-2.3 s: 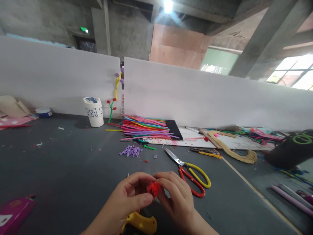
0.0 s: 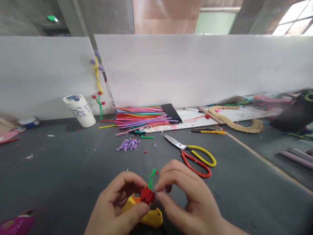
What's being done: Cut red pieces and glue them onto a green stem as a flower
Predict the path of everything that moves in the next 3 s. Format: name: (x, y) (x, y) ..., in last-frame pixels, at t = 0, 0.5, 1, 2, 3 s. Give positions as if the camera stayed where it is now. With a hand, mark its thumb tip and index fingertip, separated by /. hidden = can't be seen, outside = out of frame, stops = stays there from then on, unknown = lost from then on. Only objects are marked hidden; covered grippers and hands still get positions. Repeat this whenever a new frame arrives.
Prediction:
red pipe-cleaner flower with green stem: (148, 195) (147, 192) (148, 191) (147, 193) (137, 181)
left hand: (152, 198)/(144, 189) (155, 198)/(147, 189) (155, 195)/(147, 187) (150, 201)/(147, 191) (140, 187)/(134, 176)
right hand: (161, 190)/(156, 197) (154, 187)/(156, 193) (151, 185)/(153, 191) (154, 187)/(154, 192) (134, 230)/(135, 206)

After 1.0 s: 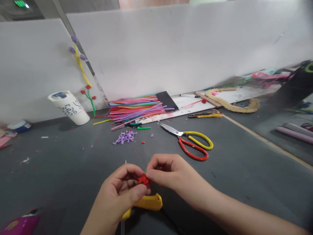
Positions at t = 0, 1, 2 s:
red pipe-cleaner flower with green stem: (143, 180) (143, 182) (131, 172)
left hand: (150, 183)/(143, 177) (147, 189)/(143, 180) (135, 178)/(128, 167)
right hand: (146, 174)/(148, 180) (149, 175)/(149, 181) (136, 215)/(135, 194)

